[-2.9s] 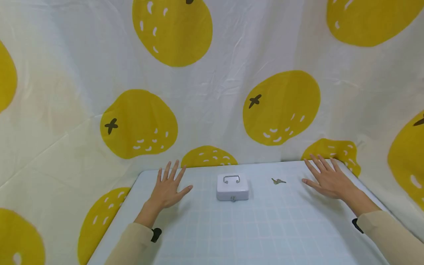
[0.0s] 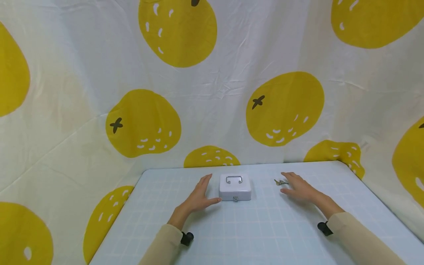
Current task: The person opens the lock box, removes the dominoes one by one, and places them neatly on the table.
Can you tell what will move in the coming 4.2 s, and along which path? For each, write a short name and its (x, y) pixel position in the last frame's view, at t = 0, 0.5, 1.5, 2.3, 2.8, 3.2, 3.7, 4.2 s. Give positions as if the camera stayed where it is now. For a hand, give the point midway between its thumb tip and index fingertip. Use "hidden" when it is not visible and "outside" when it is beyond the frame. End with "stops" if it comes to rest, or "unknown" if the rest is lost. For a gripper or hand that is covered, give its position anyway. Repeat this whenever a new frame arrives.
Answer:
left hand: (216, 188) (216, 189) (224, 191) stops

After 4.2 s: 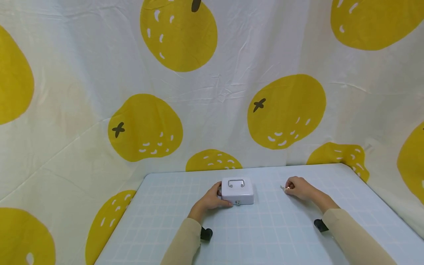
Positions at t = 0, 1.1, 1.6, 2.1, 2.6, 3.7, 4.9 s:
small keys on a ring: (285, 188) (284, 191) (285, 192) (282, 190) (275, 192) (259, 200) (246, 201)
right hand: (288, 192) (286, 195) (286, 193) (283, 193) (276, 196) (260, 204) (245, 204)

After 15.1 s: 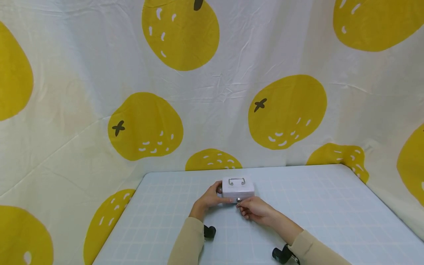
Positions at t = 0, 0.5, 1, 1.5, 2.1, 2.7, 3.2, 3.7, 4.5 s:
right hand: (238, 208) (244, 210) (243, 212) (244, 211) (250, 205) (252, 197) (250, 189) (247, 188) (247, 188)

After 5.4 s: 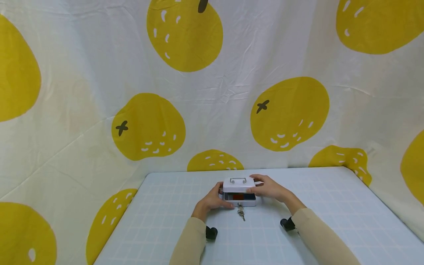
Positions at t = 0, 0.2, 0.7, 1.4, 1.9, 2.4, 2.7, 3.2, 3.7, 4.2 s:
right hand: (248, 184) (248, 182) (247, 177) (248, 173) (250, 172) (251, 171) (252, 172) (253, 176) (250, 183) (245, 189)

